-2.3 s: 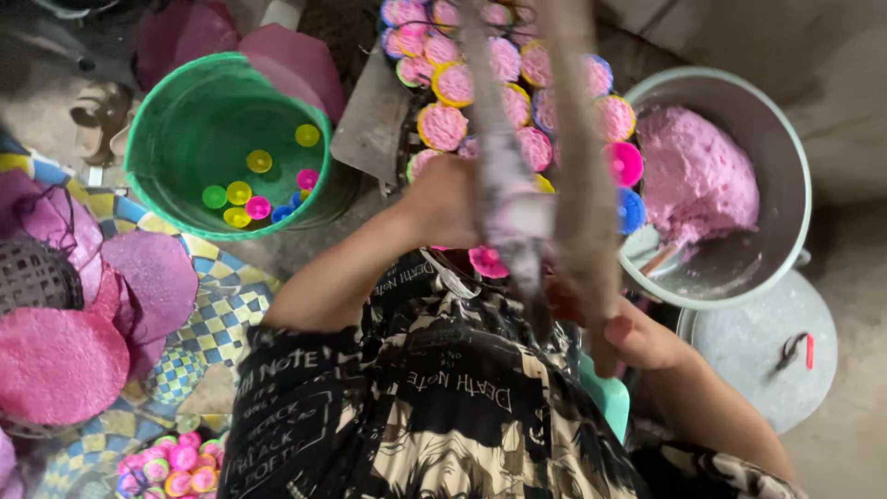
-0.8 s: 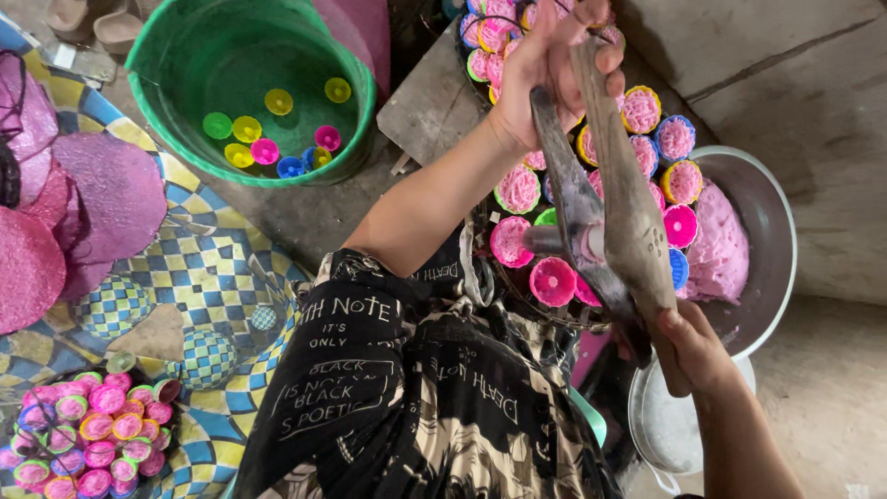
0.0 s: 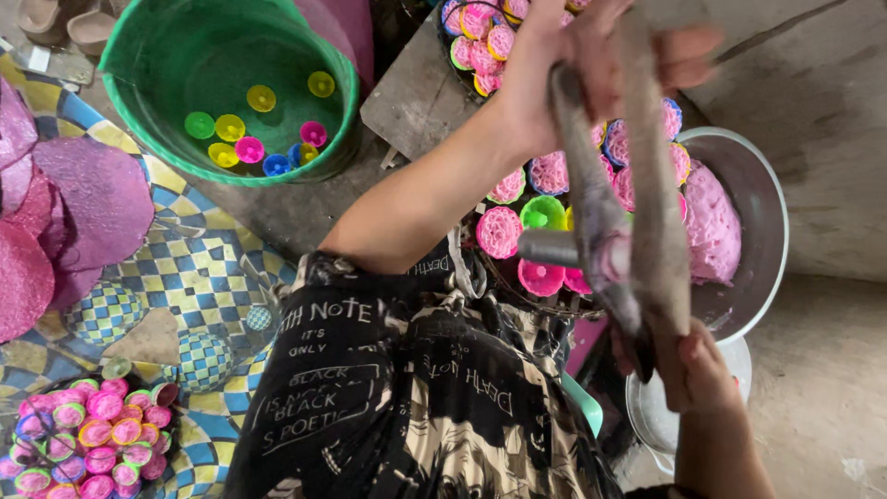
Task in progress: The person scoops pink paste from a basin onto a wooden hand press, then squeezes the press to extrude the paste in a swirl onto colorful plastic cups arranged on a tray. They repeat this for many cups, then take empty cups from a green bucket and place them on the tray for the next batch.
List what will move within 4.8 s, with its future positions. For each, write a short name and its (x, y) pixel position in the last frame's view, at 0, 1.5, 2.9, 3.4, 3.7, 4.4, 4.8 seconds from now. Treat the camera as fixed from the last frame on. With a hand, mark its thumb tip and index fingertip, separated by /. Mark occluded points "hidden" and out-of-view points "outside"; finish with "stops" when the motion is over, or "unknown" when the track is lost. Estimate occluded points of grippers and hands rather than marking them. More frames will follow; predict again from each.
wooden press handle with metal barrel: (599, 249) (587, 214) (826, 303) (672, 359) (746, 255) (463, 188) (576, 125)
wooden press handle with white plunger: (657, 236) (617, 209) outside outside outside (533, 132) (630, 146)
wooden-handled spatula: (649, 290) (649, 290) (649, 290) (649, 290) (649, 290) (640, 284) (694, 281)
left hand: outside/(646, 9) outside/(625, 23) (775, 302)/(778, 293) (694, 321)/(707, 317) (778, 289)/(821, 256) (468, 181)/(461, 135) (582, 136)/(588, 89)
right hand: (698, 347)/(648, 358) (648, 276)/(625, 286) outside outside outside (667, 261)/(657, 267) (691, 300)/(702, 287)

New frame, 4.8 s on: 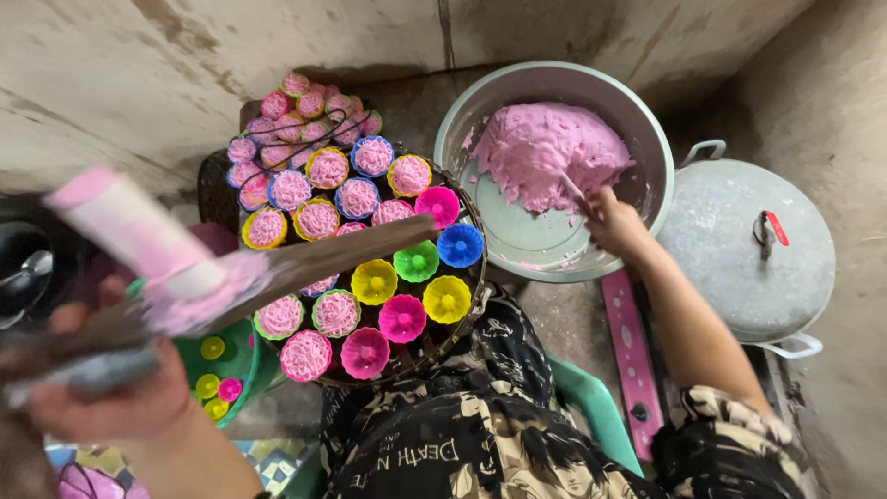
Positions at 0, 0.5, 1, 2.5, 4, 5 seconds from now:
wooden press handle with metal barrel: (49, 381) (85, 329) (84, 373) (512, 234) (521, 223) (491, 208)
wooden press handle with white plunger: (205, 291) (303, 273) (324, 299) (492, 270) (554, 298) (525, 279)
wooden-handled spatula: (582, 200) (596, 191) (602, 211) (696, 248) (626, 247) (624, 238)
left hand: (67, 379)/(36, 354) (143, 335)/(127, 311) (162, 374)/(145, 340) (489, 246)/(488, 226) (511, 223)/(506, 195) (469, 211)/(468, 182)
right hand: (593, 218)/(592, 199) (576, 184)/(570, 178) (592, 216)/(575, 212) (643, 281)/(648, 240) (596, 264)/(619, 249) (594, 249)/(612, 232)

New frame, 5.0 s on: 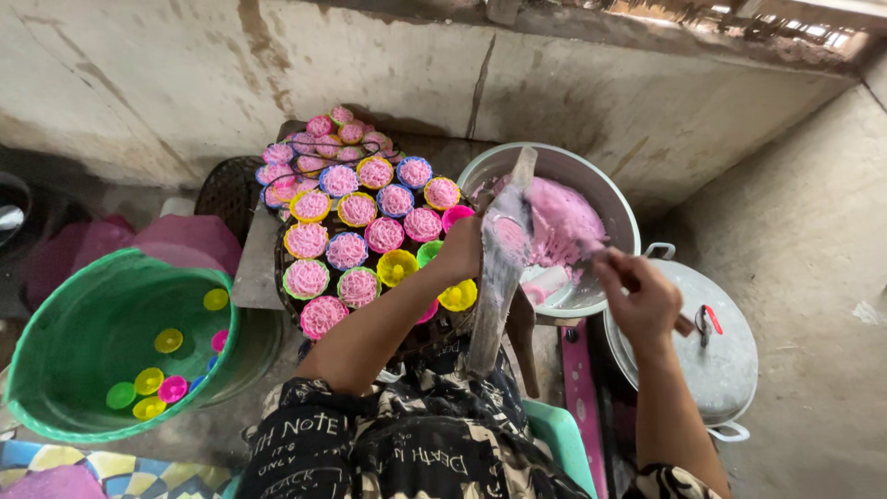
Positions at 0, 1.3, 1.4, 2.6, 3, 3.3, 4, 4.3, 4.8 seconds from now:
wooden press handle with metal barrel: (504, 243) (385, 244) (392, 246) (445, 255) (444, 263) (432, 246) (427, 253) (443, 259) (483, 245)
wooden press handle with white plunger: (523, 308) (476, 231) (463, 231) (501, 218) (484, 235) (468, 225) (459, 236) (473, 235) (515, 226)
left hand: (487, 242)/(489, 219) (400, 276)/(404, 243) (406, 279)/(407, 249) (364, 90)/(416, 79) (337, 121)/(376, 123) (322, 105)/(359, 113) (322, 115)/(357, 128) (322, 101)/(384, 102) (377, 111)/(430, 92)
right hand: (598, 269)/(612, 259) (459, 314)/(482, 226) (451, 323)/(473, 241) (572, 276)/(512, 299) (551, 285)/(519, 295) (532, 279)/(520, 298) (515, 303)/(504, 281) (542, 303)/(513, 323) (569, 257)/(556, 302)

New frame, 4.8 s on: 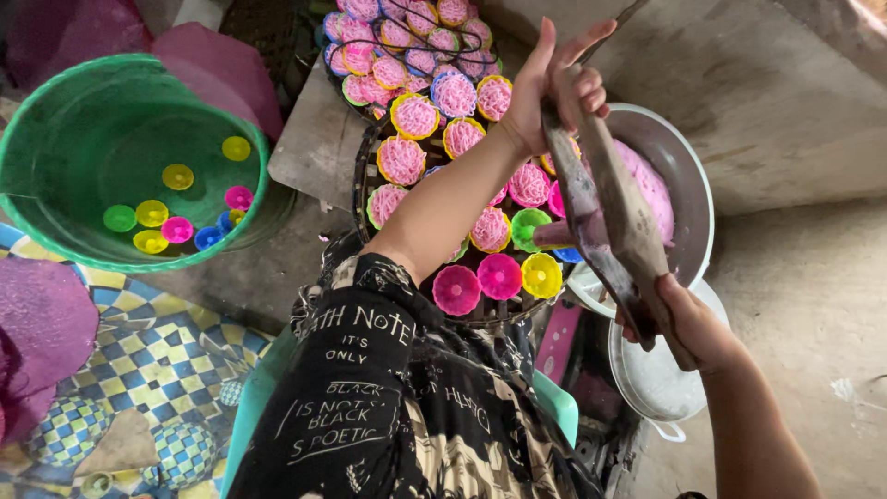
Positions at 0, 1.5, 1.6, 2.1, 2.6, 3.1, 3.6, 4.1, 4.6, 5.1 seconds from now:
wooden press handle with metal barrel: (585, 229) (559, 228) (556, 221) (650, 175) (617, 325) (480, 239) (282, 186) (213, 177) (229, 186) (244, 174)
wooden press handle with white plunger: (631, 225) (587, 223) (584, 220) (683, 183) (752, 391) (771, 359) (459, 148) (388, 171) (407, 179) (412, 177)
left hand: (541, 21)/(613, 23) (508, 27)/(564, 58) (505, 9)/(581, 28) (630, 190)/(647, 159) (571, 327)/(584, 309) (492, 271)/(514, 223) (317, 185)/(313, 151) (240, 185)/(245, 156) (260, 190)/(258, 165) (272, 184)/(269, 161)
right hand: (664, 273)/(623, 306) (611, 285)/(602, 305) (604, 283)/(589, 293) (638, 249)/(618, 269) (671, 364)/(717, 371) (882, 405)/outside (549, 186)/(582, 128) (523, 177)/(557, 131) (513, 188)/(546, 142) (508, 175)/(537, 133)

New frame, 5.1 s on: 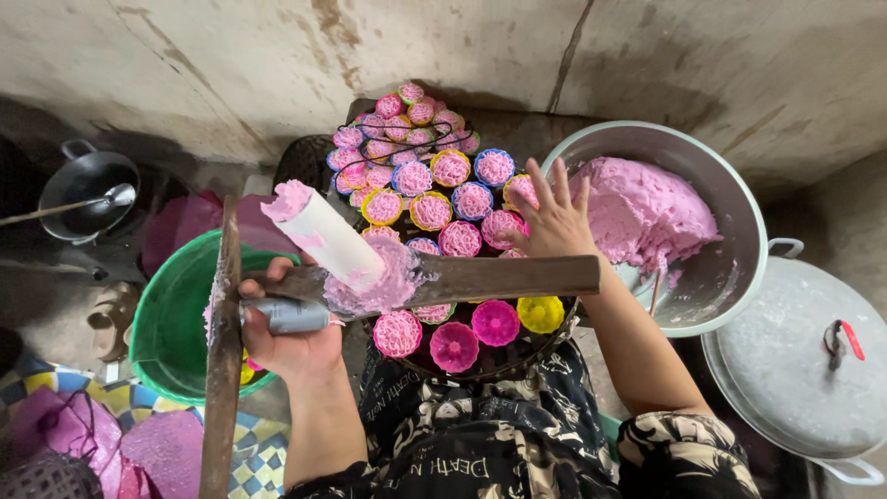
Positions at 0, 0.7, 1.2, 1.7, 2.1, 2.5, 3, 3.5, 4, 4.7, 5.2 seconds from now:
wooden press handle with metal barrel: (229, 316) (239, 285) (288, 248) (480, 155) (564, 183) (548, 224) (644, 252) (637, 242) (626, 224) (617, 217) (614, 216)
wooden press handle with white plunger: (377, 274) (364, 256) (396, 244) (596, 217) (656, 256) (628, 297) (616, 319) (619, 304) (620, 296) (601, 292) (625, 304)
wooden-handled spatula: (656, 288) (655, 288) (694, 260) (722, 227) (669, 256) (659, 284) (831, 306) (843, 310) outside (847, 278) (693, 256)
left hand: (252, 317)/(249, 299) (243, 297)/(261, 278) (283, 267)/(303, 248) (523, 192)/(515, 154) (604, 220)/(601, 183) (585, 266)/(584, 235) (628, 266)/(629, 245) (627, 257)/(621, 236) (628, 243)/(612, 220) (605, 233)/(597, 206) (612, 222)/(618, 202)
right hand: (498, 238)/(515, 192) (642, 289)/(646, 286) (708, 278)/(702, 257) (713, 228)/(705, 227) (668, 256)/(658, 251) (675, 290)/(661, 284) (874, 331)/(823, 322) (778, 297)/(762, 264) outside (850, 281)/(856, 266) (702, 285)/(696, 278)

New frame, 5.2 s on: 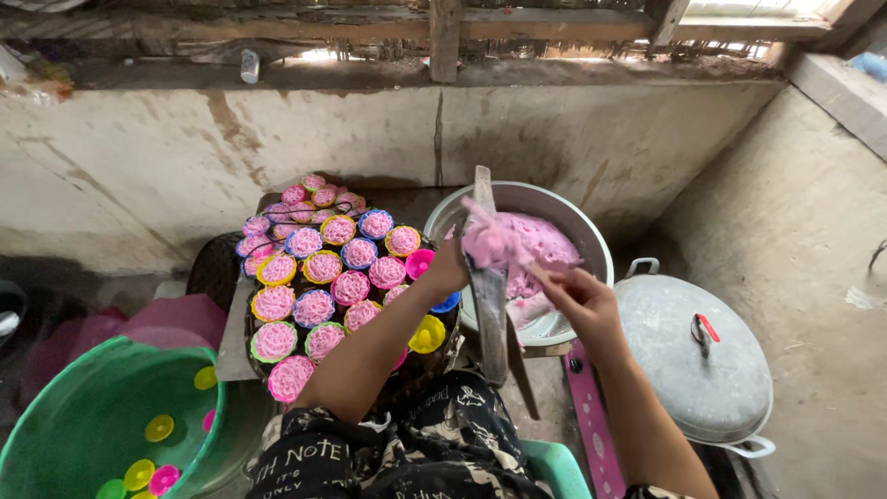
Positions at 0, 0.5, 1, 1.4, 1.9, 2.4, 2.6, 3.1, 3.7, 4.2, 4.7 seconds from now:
wooden press handle with metal barrel: (485, 256) (495, 263) (494, 254) (459, 233) (372, 244) (329, 333) (334, 330) (355, 330) (376, 376) (375, 378) (374, 360)
wooden press handle with white plunger: (511, 330) (515, 328) (507, 320) (484, 311) (485, 344) (432, 306) (389, 317) (402, 314) (425, 316) (412, 338) (401, 328)
wooden-handled spatula: (538, 272) (567, 266) (572, 261) (583, 262) (542, 316) (542, 316) (542, 316) (542, 316) hidden hidden hidden
left hand: (484, 261)/(486, 245) (491, 258)/(489, 234) (487, 255)/(492, 241) (467, 238)/(467, 218) (393, 265)/(423, 228) (339, 365)/(343, 318) (336, 370)/(335, 336) (359, 363)/(361, 336) (270, 276)/(292, 192) (235, 259)/(271, 251) (245, 241)/(281, 243)
right hand: (548, 292)/(546, 289) (575, 280)/(590, 269) (569, 271)/(582, 260) (598, 279)/(594, 271) (513, 344)/(453, 344) (415, 374)/(448, 256) (399, 386)/(379, 304) (400, 403)/(414, 322) (531, 358)/(481, 408) (508, 384)/(489, 390) (479, 374)/(475, 385)

